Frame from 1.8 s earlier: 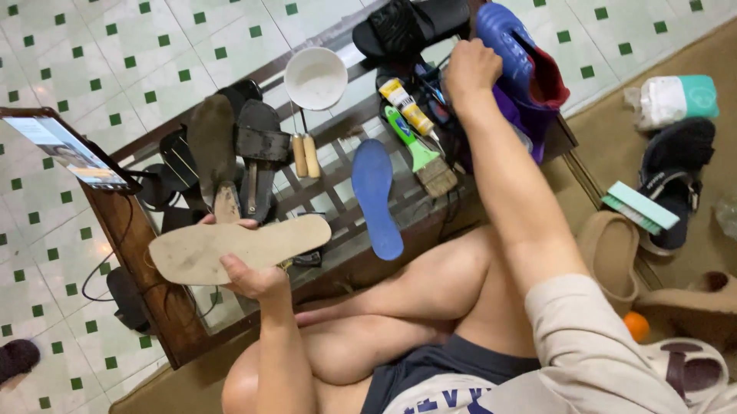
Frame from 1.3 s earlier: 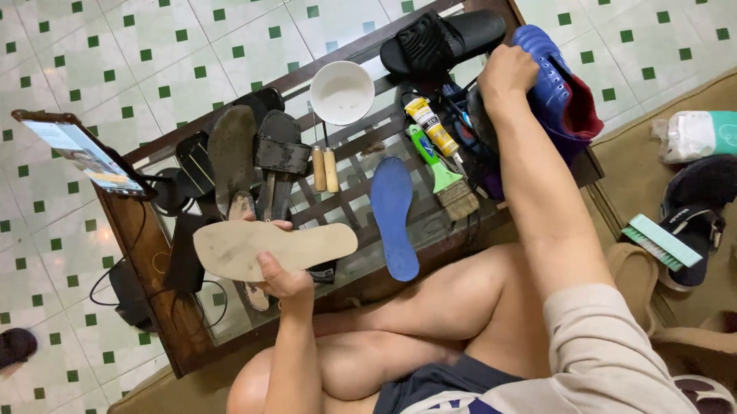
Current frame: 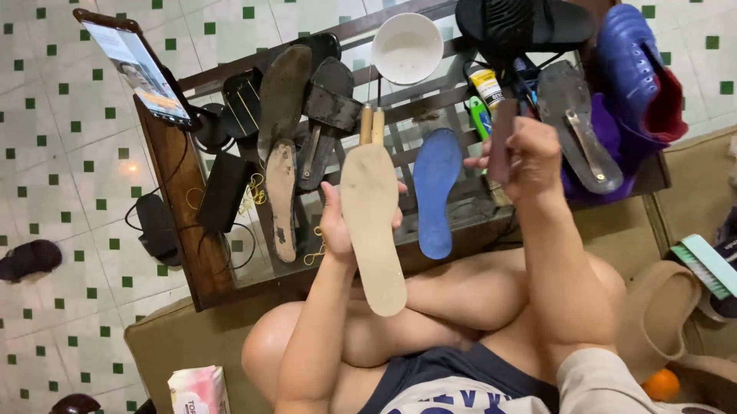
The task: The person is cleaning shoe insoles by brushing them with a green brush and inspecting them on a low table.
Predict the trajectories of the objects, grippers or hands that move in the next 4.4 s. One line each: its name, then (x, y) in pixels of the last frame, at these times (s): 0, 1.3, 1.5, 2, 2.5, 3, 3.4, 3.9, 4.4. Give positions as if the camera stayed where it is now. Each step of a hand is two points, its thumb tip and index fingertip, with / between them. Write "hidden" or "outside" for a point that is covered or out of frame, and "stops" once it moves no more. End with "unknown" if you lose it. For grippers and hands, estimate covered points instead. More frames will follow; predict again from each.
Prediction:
beige insole: (374, 228) (378, 226) (378, 224) (380, 223) (378, 223) (380, 217) (380, 217) (383, 215) (385, 204)
small brown sandpaper piece: (501, 140) (394, 168) (383, 194) (394, 145) (381, 174) (392, 156) (383, 175) (394, 141) (380, 152)
left hand: (324, 181)/(383, 162) (353, 169)/(404, 170) (354, 170)/(405, 171) (354, 169)/(412, 177) (353, 168)/(405, 179) (352, 160)/(411, 176) (348, 161)/(411, 184) (347, 168)/(410, 195) (351, 159)/(409, 183)
right hand: (507, 139)/(505, 143) (389, 157)/(392, 163) (387, 194)/(385, 182) (383, 156)/(394, 148) (374, 162)/(379, 166) (383, 153)/(390, 153) (377, 161)/(382, 164) (392, 135)/(393, 139) (388, 147)/(384, 147)

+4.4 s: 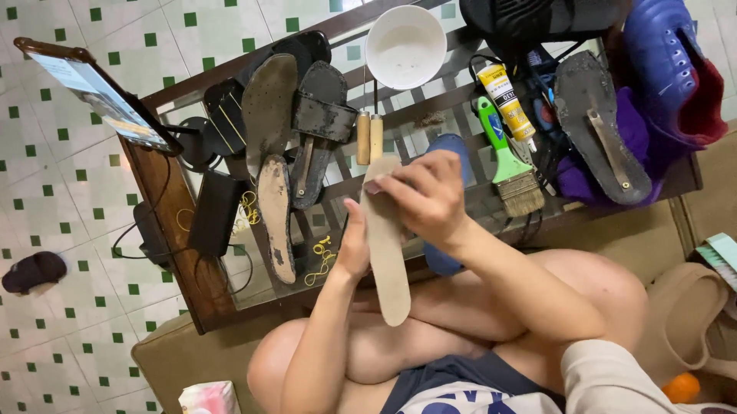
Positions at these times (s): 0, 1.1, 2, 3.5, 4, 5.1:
beige insole: (385, 239) (386, 235) (381, 231) (365, 224) (365, 228) (378, 229)
small brown sandpaper piece: (377, 185) (399, 153) (378, 186) (376, 208) (377, 187) (388, 181)
left hand: (344, 191)/(411, 213) (348, 194)/(414, 198) (336, 191)/(404, 201) (316, 187)/(377, 181) (318, 190)/(381, 187) (336, 186)/(396, 181)
right hand: (385, 179)/(381, 180) (408, 155)/(398, 155) (387, 176)/(379, 178) (376, 201)/(374, 200) (378, 185)/(381, 184) (393, 180)/(385, 180)

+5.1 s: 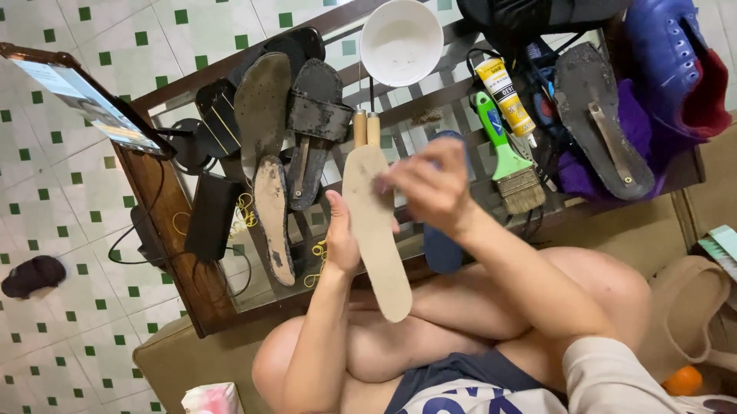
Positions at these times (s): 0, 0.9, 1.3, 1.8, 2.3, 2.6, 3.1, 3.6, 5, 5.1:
beige insole: (374, 231) (386, 230) (382, 228) (373, 229) (378, 217) (371, 202) (373, 193) (377, 185) (402, 211) (398, 210)
small brown sandpaper piece: (383, 183) (393, 149) (391, 161) (378, 176) (387, 157) (403, 145) (387, 166) (366, 195) (424, 120) (437, 109)
left hand: (330, 189)/(392, 182) (346, 192)/(407, 211) (345, 194)/(407, 213) (330, 193)/(389, 189) (372, 212)/(381, 193) (376, 209)/(371, 179) (392, 228)/(376, 174) (386, 230)/(367, 169) (393, 252)/(396, 182) (389, 248)/(393, 179)
right hand: (389, 182)/(381, 182) (394, 154)/(392, 152) (401, 160)/(389, 159) (386, 169)/(377, 172) (406, 153)/(392, 151) (414, 143)/(404, 146) (400, 159)/(385, 162) (372, 191)/(373, 183) (432, 115)/(426, 118) (444, 108)/(441, 109)

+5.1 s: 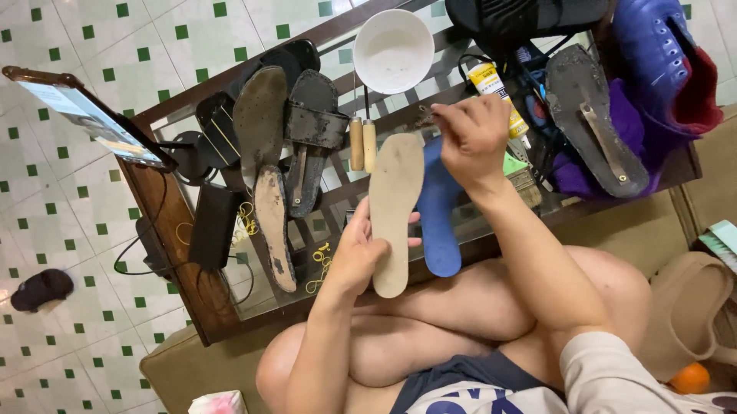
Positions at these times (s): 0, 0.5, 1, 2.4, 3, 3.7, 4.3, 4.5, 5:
beige insole: (394, 213) (357, 182) (328, 192) (382, 225) (364, 220) (374, 207) (397, 230) (406, 228) (453, 203)
small brown sandpaper piece: (428, 114) (433, 160) (387, 242) (409, 150) (377, 196) (387, 200) (435, 151) (464, 150) (522, 146)
left hand: (386, 250)/(388, 183) (261, 223)/(350, 175) (320, 205)/(357, 180) (369, 217)/(390, 179) (351, 215)/(370, 178) (361, 202)/(379, 169) (384, 225)/(404, 188) (394, 225)/(420, 199) (433, 179)/(472, 182)
right hand: (435, 112)/(432, 114) (425, 155)/(426, 159) (390, 251)/(380, 253) (407, 151)/(406, 152) (375, 194)/(377, 184) (393, 186)/(387, 187) (449, 149)/(437, 154) (467, 149)/(462, 151) (519, 151)/(518, 150)

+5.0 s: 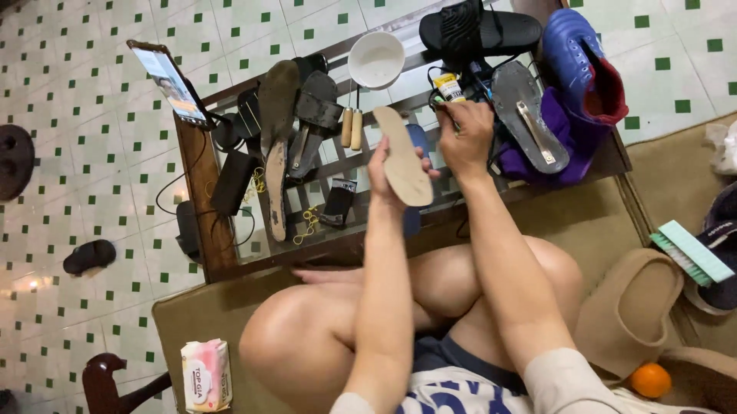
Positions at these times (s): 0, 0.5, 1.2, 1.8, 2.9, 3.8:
beige insole: (403, 159) (394, 155) (366, 162) (357, 154) (357, 156) (350, 150)
small brown sandpaper piece: (441, 106) (405, 135) (375, 106) (363, 115) (372, 104) (371, 110)
left hand: (385, 136)/(419, 145) (381, 124)/(404, 133) (361, 137)/(389, 148) (357, 132)/(377, 133) (360, 132)/(379, 124) (350, 126)/(372, 122)
right hand: (441, 110)/(438, 108) (414, 130)/(404, 134) (382, 102)/(372, 103) (375, 106)/(367, 108) (378, 97)/(375, 99) (374, 111)/(370, 110)

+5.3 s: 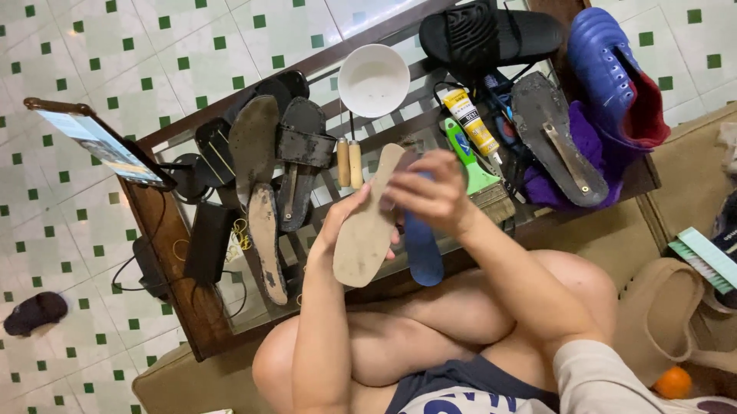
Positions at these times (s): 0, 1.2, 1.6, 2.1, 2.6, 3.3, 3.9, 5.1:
small brown sandpaper piece: (397, 181) (399, 159) (401, 150) (399, 166) (390, 189) (396, 183) (397, 159) (407, 158)
left hand: (373, 191)/(401, 190) (381, 204)/(402, 176) (385, 203)/(403, 179) (385, 199)/(398, 173) (383, 201)/(398, 170) (375, 197)/(395, 171) (366, 195)/(387, 174) (359, 198)/(382, 182)
right hand: (388, 192)/(388, 190) (402, 160)/(398, 156) (400, 154)/(398, 150) (406, 161)/(396, 161) (396, 191)/(392, 176) (400, 188)/(394, 175) (403, 157)/(397, 156) (408, 161)/(403, 160)

